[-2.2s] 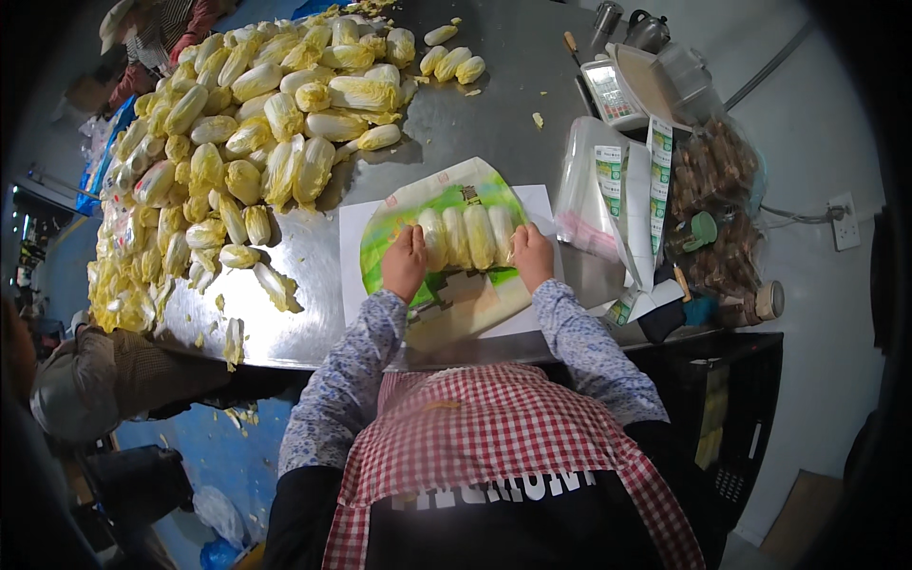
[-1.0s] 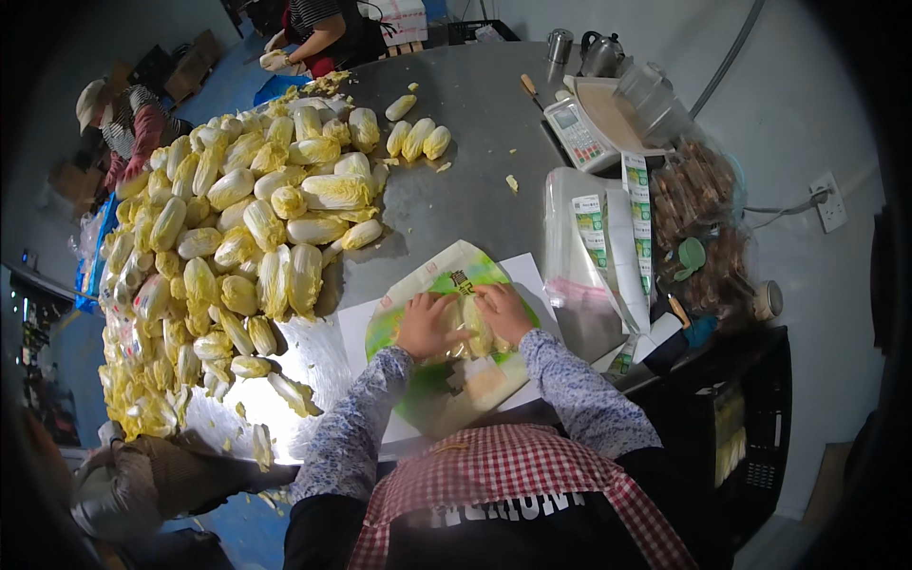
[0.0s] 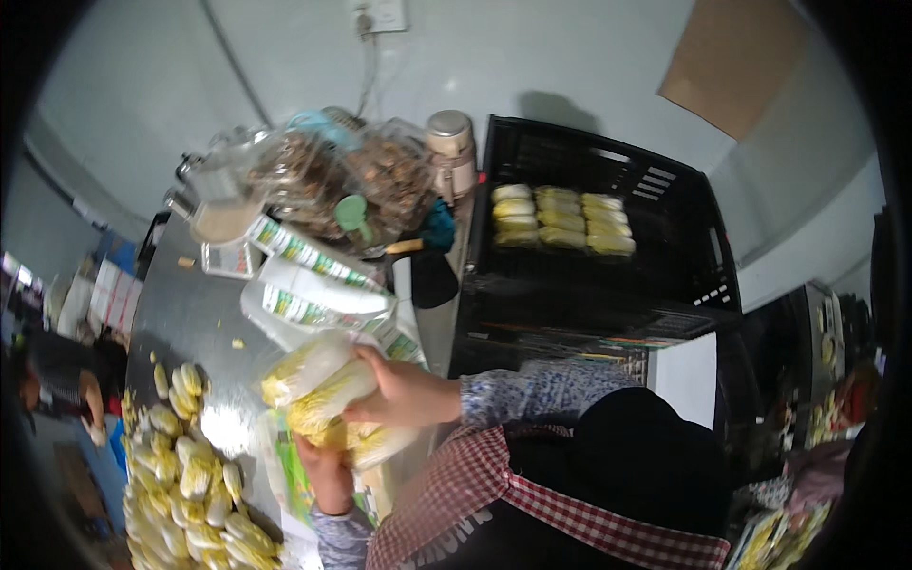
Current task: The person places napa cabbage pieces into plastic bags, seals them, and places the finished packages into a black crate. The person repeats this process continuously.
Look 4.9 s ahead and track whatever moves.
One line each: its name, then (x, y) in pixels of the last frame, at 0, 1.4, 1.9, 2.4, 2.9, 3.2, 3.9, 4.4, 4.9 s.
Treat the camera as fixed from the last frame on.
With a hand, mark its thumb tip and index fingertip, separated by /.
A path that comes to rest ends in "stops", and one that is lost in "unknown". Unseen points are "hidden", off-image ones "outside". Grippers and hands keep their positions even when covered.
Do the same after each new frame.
pale baby napa cabbage: hidden hidden (214, 393) (228, 438) (226, 464) (230, 458) (253, 474) (296, 501) (308, 435)
short baby napa cabbage: (192, 379) (192, 379) (192, 379) (192, 379) (206, 408) (240, 444) (240, 444) hidden hidden
small baby napa cabbage: (180, 400) (180, 400) (180, 400) (180, 400) (180, 400) (183, 402) (261, 440) stops
slender baby napa cabbage: (185, 387) (185, 387) (185, 387) (185, 387) (185, 387) (194, 394) (181, 373) (241, 417) (360, 436)
left hand: (313, 435)/(303, 404) (347, 479)/(323, 475) (370, 515)/(347, 510) (224, 440)/(229, 431) (218, 472)/(223, 455) (223, 468)/(227, 452) (245, 482)/(250, 460) (287, 515)/(289, 492) (343, 440)/(318, 433)
right hand: (352, 417)/(350, 343) (313, 297)/(296, 296) (228, 410)/(226, 384) (236, 426)/(232, 417) (206, 391)/(208, 377) (192, 394)/(171, 390) (169, 381)/(159, 366) (234, 409)/(226, 395) (361, 437)/(362, 422)

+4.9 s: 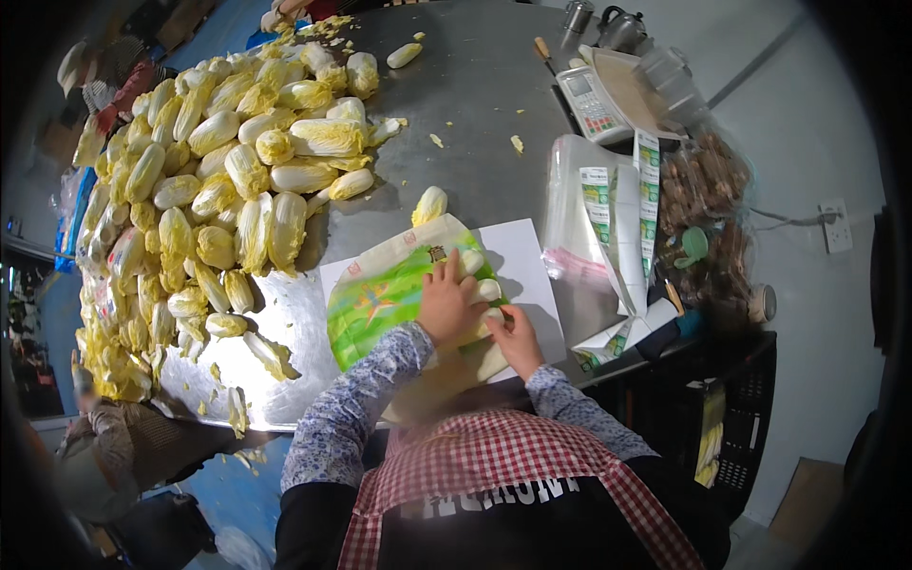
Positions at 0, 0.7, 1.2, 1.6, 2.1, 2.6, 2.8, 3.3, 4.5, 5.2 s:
green printed plastic sheet: (406, 306) (423, 319) (408, 297) (424, 313) (422, 320) (429, 320) (430, 323) (389, 330) (427, 405) (395, 373)
clear plastic bag: hidden hidden hidden hidden hidden (567, 209) (576, 212) (500, 267) (452, 267) (473, 279)
pale baby napa cabbage: (467, 265) (470, 283) hidden hidden hidden hidden hidden hidden hidden hidden
left hand: (481, 307)/(475, 276) (475, 331)/(479, 268) (450, 279)/(446, 231) (451, 265)/(448, 252) (467, 332)/(474, 287) (463, 339)/(485, 317) (463, 346)/(487, 319) (412, 332)/(399, 298) (468, 405)/(480, 373) (453, 341)/(451, 313)
right hand: (487, 321)/(497, 312) (505, 350)/(494, 338) (471, 305)/(458, 285) (474, 309)/(457, 285) (494, 288)/(497, 269) (587, 235)/(588, 232) (599, 218)/(597, 219) (478, 271)/(479, 272) (474, 301)/(478, 297) (430, 295)/(421, 285)

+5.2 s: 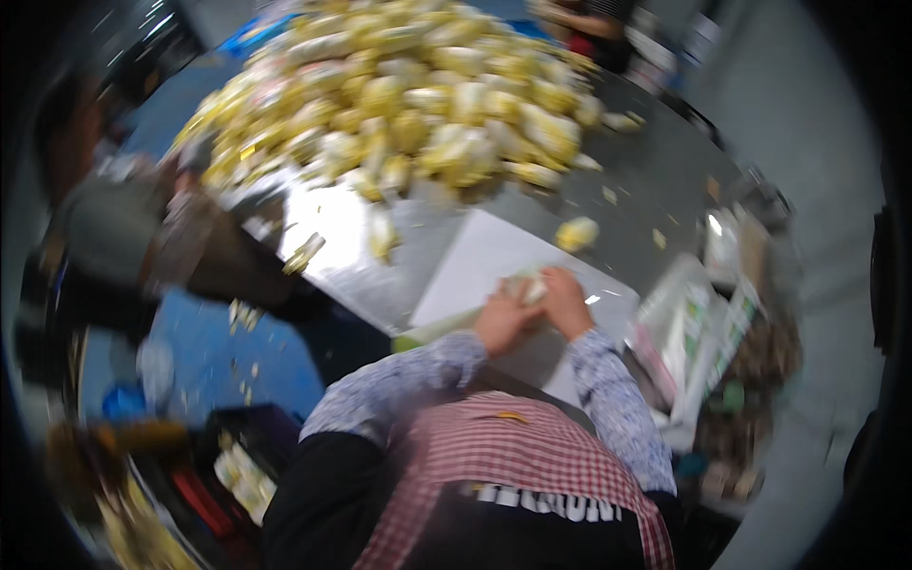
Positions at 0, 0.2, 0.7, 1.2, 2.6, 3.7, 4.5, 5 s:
green printed plastic sheet: (477, 316) (493, 307) (547, 297) (519, 304) (602, 316) (545, 323) (550, 304) (550, 304)
clear plastic bag: (581, 296) (585, 275) (562, 244) (533, 280) (584, 325) (614, 326) (573, 345) (574, 347)
left hand: (528, 333)/(546, 311) (548, 318)/(559, 302) (547, 245)/(557, 232) (537, 253)/(554, 243) (645, 297)/(637, 286) (471, 317)/(498, 323) (410, 177)/(407, 170) (397, 156)/(379, 145)
right hand: (544, 285)/(543, 273) (533, 275)/(528, 270) (555, 295)/(564, 256) (506, 340)/(496, 322) (589, 344)/(595, 325) (652, 324)/(642, 317) (511, 354)/(527, 337) (526, 353)/(528, 341)

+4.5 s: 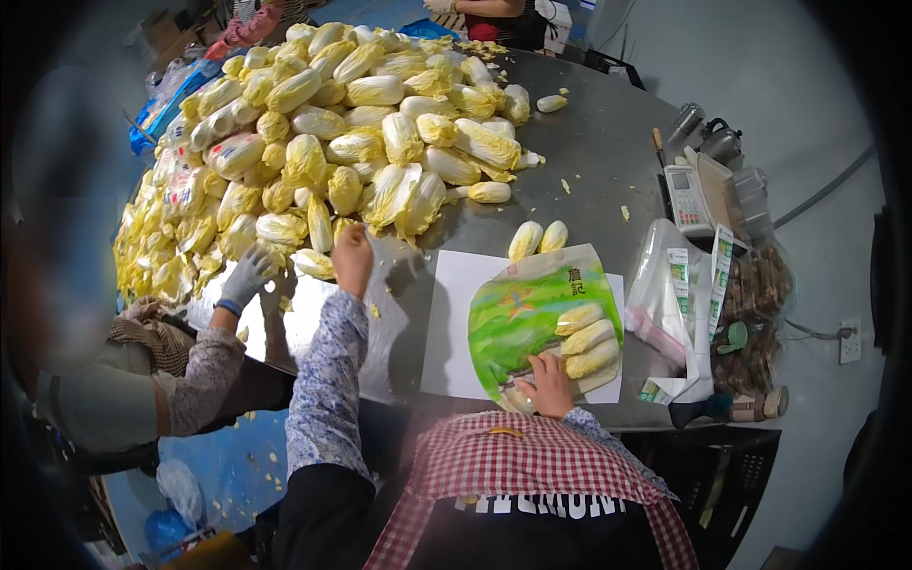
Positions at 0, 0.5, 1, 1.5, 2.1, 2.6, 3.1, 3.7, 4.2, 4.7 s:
clear plastic bag: (577, 349) (578, 350) (580, 346) (580, 346) (566, 342) (567, 343) (570, 339) (574, 340) (575, 347) (544, 323)
yellow-tipped baby napa cabbage: hidden (320, 209) (493, 370) (535, 370) (556, 353) (555, 356) (560, 351) hidden hidden hidden
left hand: (359, 237)/(353, 230) (338, 217)/(315, 211) (484, 381)/(476, 348) (540, 380)/(535, 359) (543, 373)/(551, 350) (542, 379)/(552, 358) (549, 368)/(568, 347) (550, 363)/(571, 342) (534, 317)/(520, 318) (495, 331)/(500, 342)
right hand: (522, 379)/(531, 358) (535, 372)/(533, 360) (533, 362)/(533, 344) (543, 376)/(539, 359) (587, 327)/(591, 323) (581, 332)/(587, 337) (576, 341)/(601, 311) (588, 337)/(606, 309) (566, 383)/(550, 389) (586, 341)/(582, 345)

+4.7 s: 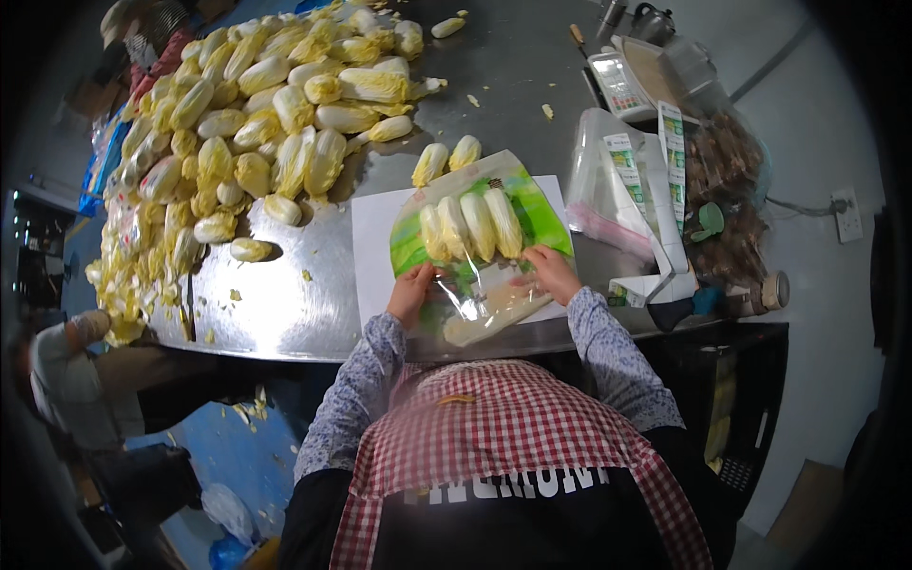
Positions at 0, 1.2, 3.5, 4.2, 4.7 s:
left hand: (427, 266)/(439, 276) (457, 338)/(474, 343) (422, 307)/(427, 271) (421, 237)/(434, 254) (410, 254)/(415, 270)
right hand: (526, 254)/(525, 259) (466, 351)/(470, 345) (562, 282)/(561, 257) (529, 225)/(524, 234) (513, 229)/(519, 239)

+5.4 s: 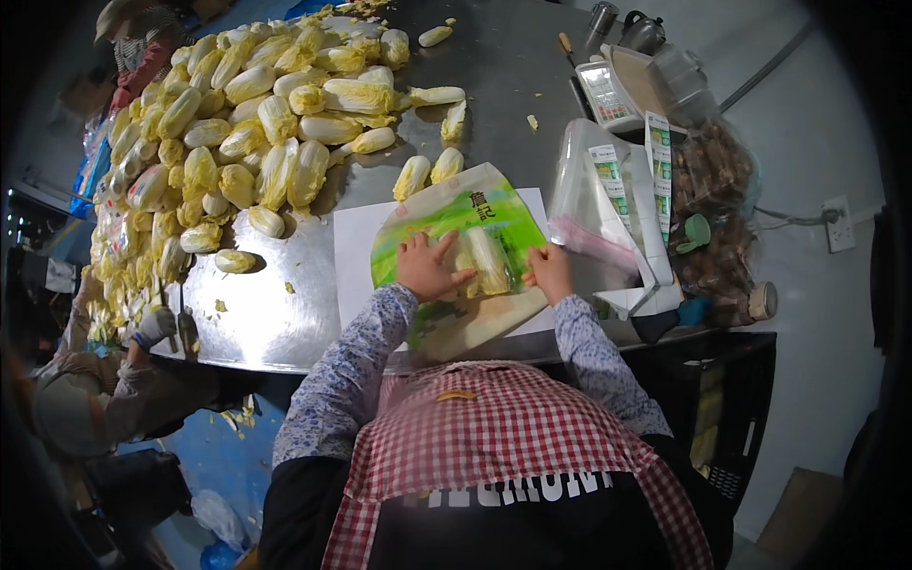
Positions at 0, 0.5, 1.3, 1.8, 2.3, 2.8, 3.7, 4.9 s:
clear plastic bag: (463, 265) (456, 276) (466, 255) (565, 269) (737, 416) (671, 382) hidden hidden
left hand: (470, 274)/(453, 229) (447, 266)/(434, 241) (448, 285)/(454, 246) (556, 305)/(549, 255) (677, 397)/(704, 327) (603, 314)/(607, 311) (465, 329)/(461, 307) (258, 393)/(229, 372)
right hand: (520, 249)/(523, 256) (462, 241)/(463, 235) (502, 202)/(483, 205) (554, 323)/(599, 296) (745, 434)/(730, 414) (673, 391)/(672, 395) (483, 293)/(452, 305) (467, 308)/(440, 279)

